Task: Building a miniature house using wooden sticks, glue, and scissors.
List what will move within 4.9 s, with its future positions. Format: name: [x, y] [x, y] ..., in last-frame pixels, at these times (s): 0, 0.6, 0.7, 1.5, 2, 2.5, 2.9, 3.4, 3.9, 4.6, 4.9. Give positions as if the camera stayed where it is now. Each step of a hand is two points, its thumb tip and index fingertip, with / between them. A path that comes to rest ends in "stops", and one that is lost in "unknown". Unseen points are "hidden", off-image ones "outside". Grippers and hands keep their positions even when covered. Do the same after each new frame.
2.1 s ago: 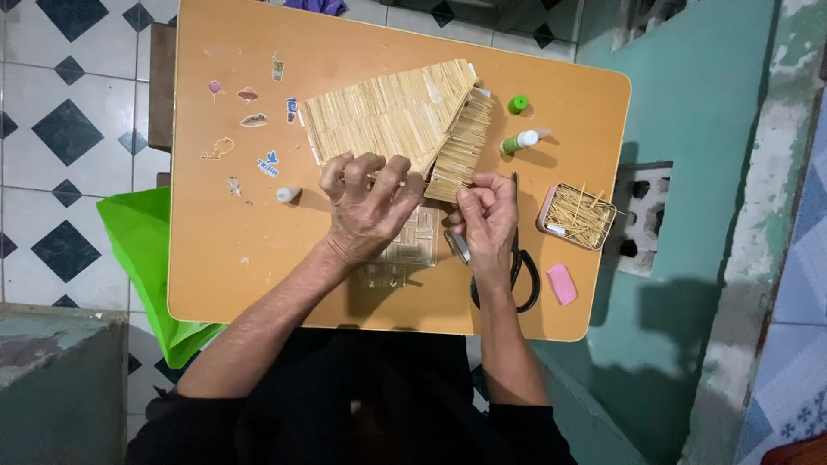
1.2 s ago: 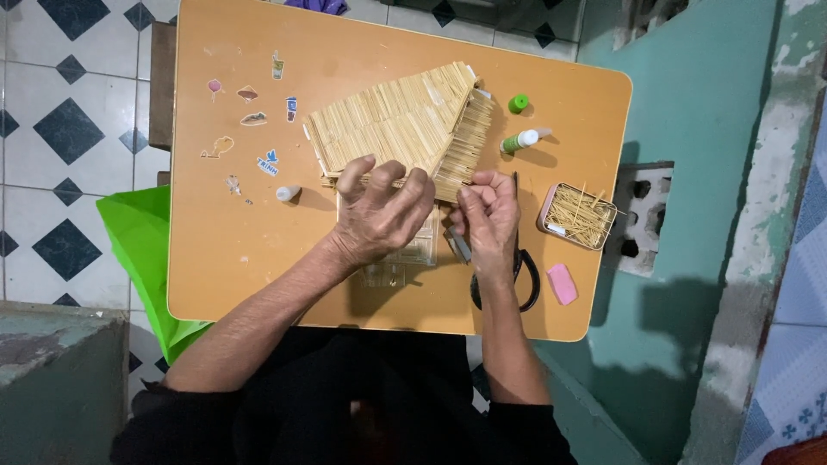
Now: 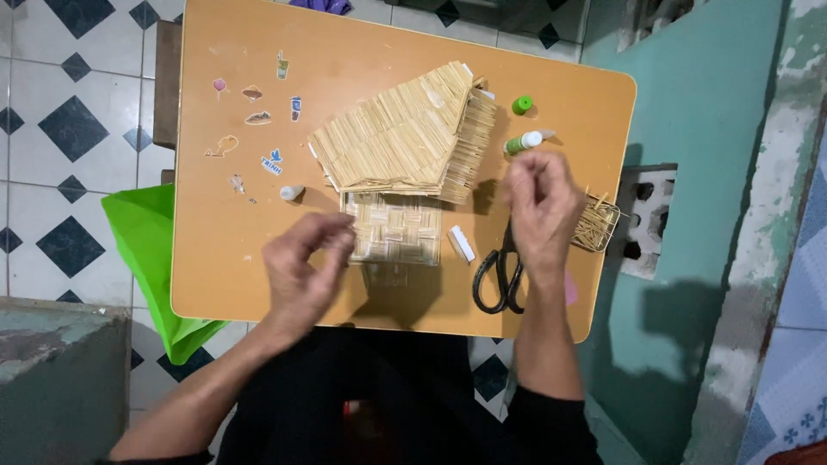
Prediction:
left hand: [350, 234]/[352, 219] [334, 189]/[343, 202] [336, 184]/[343, 201] [325, 174]/[337, 189] [339, 197]/[353, 195] [399, 215]/[397, 202] [414, 198]/[407, 200] [419, 197]/[413, 210] [420, 198]/[413, 199] [407, 187]/[411, 193] [405, 188]/[409, 200]
right hand: [521, 160]/[516, 166] [459, 56]/[447, 45] [454, 59]/[446, 65] [458, 64]/[451, 62] [458, 54]/[454, 58] [495, 166]/[496, 166] [465, 188]/[480, 181] stops

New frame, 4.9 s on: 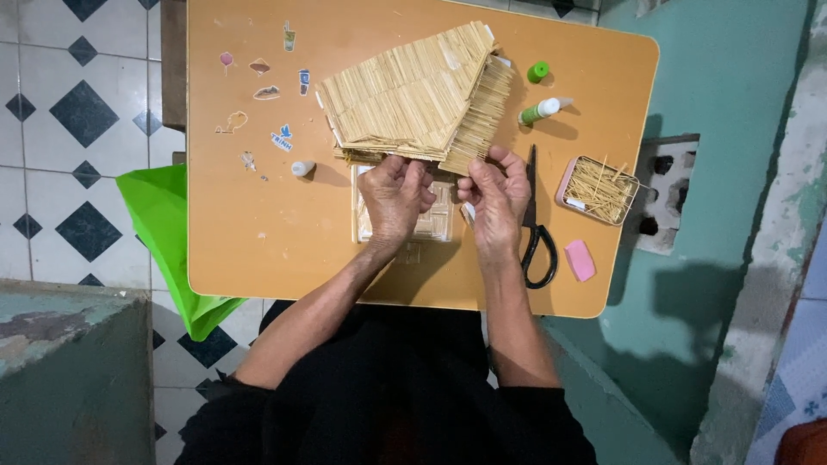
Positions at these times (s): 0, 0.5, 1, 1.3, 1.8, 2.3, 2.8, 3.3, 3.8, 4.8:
right hand: [473, 160]/[492, 153] [479, 162]/[500, 152] [467, 192]/[464, 185] [464, 190]/[469, 183] [458, 195]/[451, 186] [445, 189]/[438, 175] [450, 192]/[452, 169] [451, 190]/[449, 173] stops

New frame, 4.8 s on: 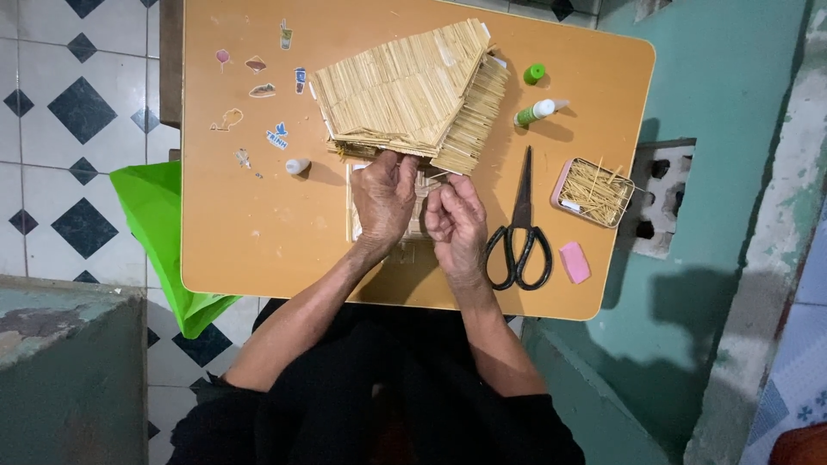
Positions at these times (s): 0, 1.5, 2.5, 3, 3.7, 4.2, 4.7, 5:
thin wooden stick: [438, 176] [437, 176] [437, 176] [435, 177] [441, 172] [446, 173] [451, 185] [447, 198]
left hand: [407, 158]/[405, 180] [416, 164]/[411, 177] [413, 161]/[408, 175] [409, 169]/[409, 167] [433, 170]/[431, 167] [429, 171]/[431, 174] [423, 186]/[426, 193] [419, 192]/[420, 203]
right hand: [446, 191]/[446, 176] [447, 193]/[445, 176] [442, 193]/[445, 173] [444, 194]/[445, 176] [451, 189]/[444, 178] [465, 180]/[454, 193] [469, 186]/[467, 181] [463, 197]/[458, 194]

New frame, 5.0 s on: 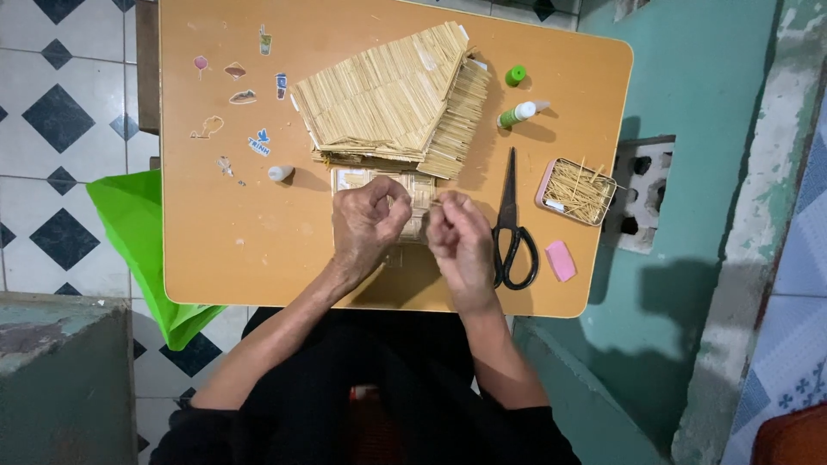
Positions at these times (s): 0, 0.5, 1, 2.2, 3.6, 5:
thin wooden stick: [433, 201] [416, 216] [414, 196] [406, 175] [404, 182] [418, 177]
left hand: [405, 197]/[406, 207] [384, 199]/[390, 198] [389, 199]/[388, 168] [389, 189]/[391, 167] [394, 172]/[397, 170] [389, 165]/[388, 178]
right hand: [449, 200]/[443, 197] [429, 212]/[427, 213] [420, 202]/[421, 203] [412, 185]/[411, 186] [415, 192]/[411, 191] [427, 191]/[428, 188]

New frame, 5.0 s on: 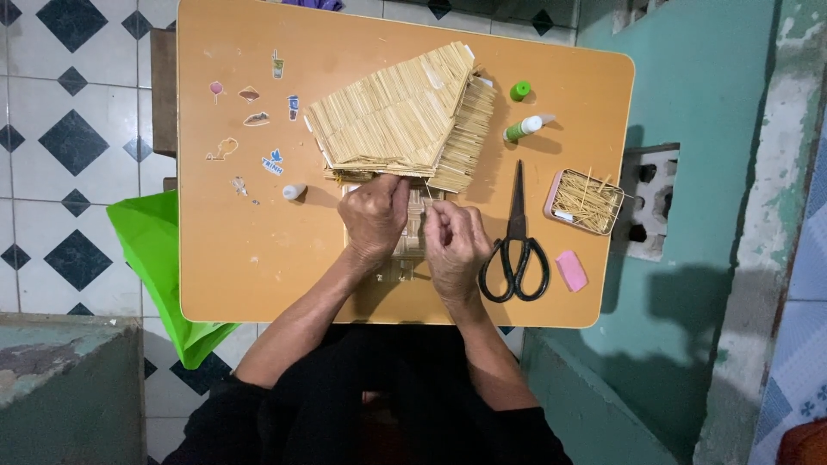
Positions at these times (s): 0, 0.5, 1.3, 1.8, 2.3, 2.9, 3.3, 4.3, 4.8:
right hand: [436, 206]/[438, 204] [438, 203]/[438, 203] [432, 200]/[434, 200] [434, 201]/[435, 198] [431, 202]/[431, 200] [430, 203]/[430, 200] [418, 200]/[425, 195] [421, 184]/[436, 180] [426, 186]/[436, 186]

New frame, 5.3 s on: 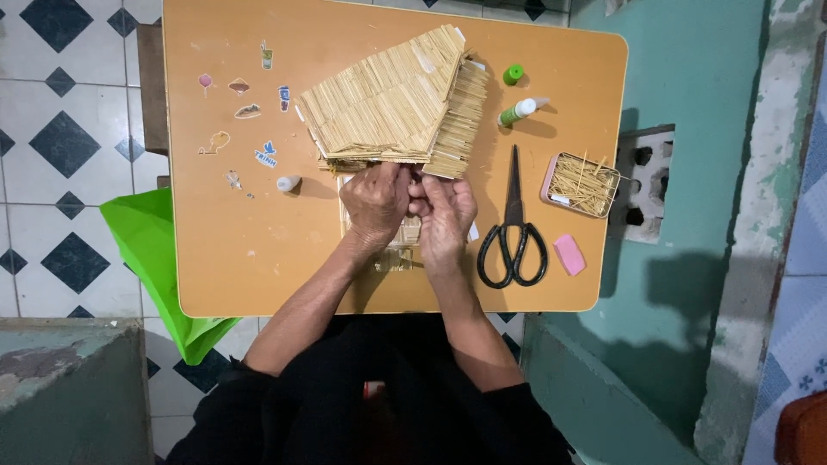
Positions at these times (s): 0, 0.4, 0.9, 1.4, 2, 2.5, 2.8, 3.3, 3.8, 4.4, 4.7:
left hand: [399, 168]/[397, 181] [398, 170]/[396, 179] [398, 170]/[397, 182] [399, 171]/[398, 176] [402, 172]/[398, 181] [392, 185]/[393, 178] [403, 223]/[399, 219] [412, 230]/[417, 207] [412, 189]/[410, 174] [408, 180]/[409, 168] [404, 180]/[409, 169]
right hand: [427, 180]/[436, 170] [422, 171]/[435, 164] [429, 179]/[436, 175] [430, 182]/[436, 175] [431, 185]/[438, 175] [435, 204]/[435, 186] [433, 227]/[425, 211] [527, 118]/[524, 118] [456, 13]/[474, 25] [454, 22]/[451, 25] [456, 28]/[451, 29]

